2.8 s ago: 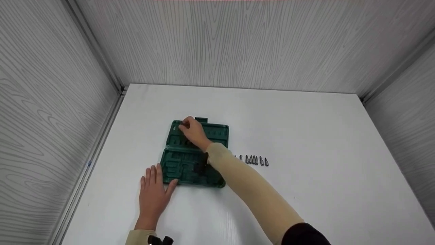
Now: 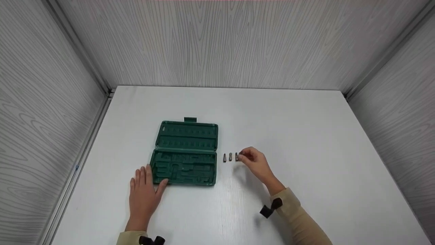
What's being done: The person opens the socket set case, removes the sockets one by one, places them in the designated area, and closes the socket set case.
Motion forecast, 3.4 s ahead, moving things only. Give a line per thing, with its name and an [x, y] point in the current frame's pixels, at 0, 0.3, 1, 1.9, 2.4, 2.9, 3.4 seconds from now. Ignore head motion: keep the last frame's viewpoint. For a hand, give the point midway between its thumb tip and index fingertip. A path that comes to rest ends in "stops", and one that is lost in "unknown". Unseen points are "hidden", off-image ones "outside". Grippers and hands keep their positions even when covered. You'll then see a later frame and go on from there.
small metal bit socket: [240, 154] [252, 153] [264, 155] [260, 159] stops
right hand: [236, 153] [248, 151] [260, 154] [258, 154] [259, 150] [247, 149] [228, 150]

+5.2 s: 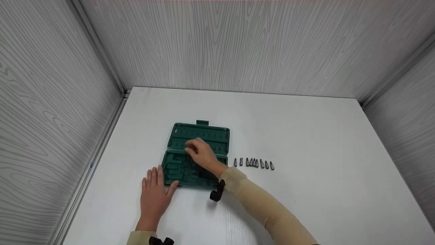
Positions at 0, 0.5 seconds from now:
right hand: [183, 143] [179, 130]

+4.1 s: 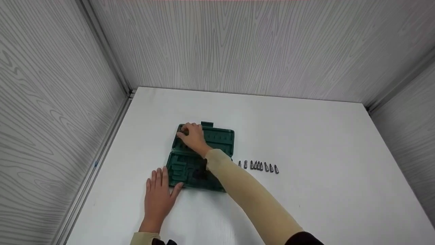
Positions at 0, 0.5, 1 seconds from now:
small metal bit socket: [181, 131] [191, 139] [206, 147]
right hand: [177, 129] [187, 136] [201, 145]

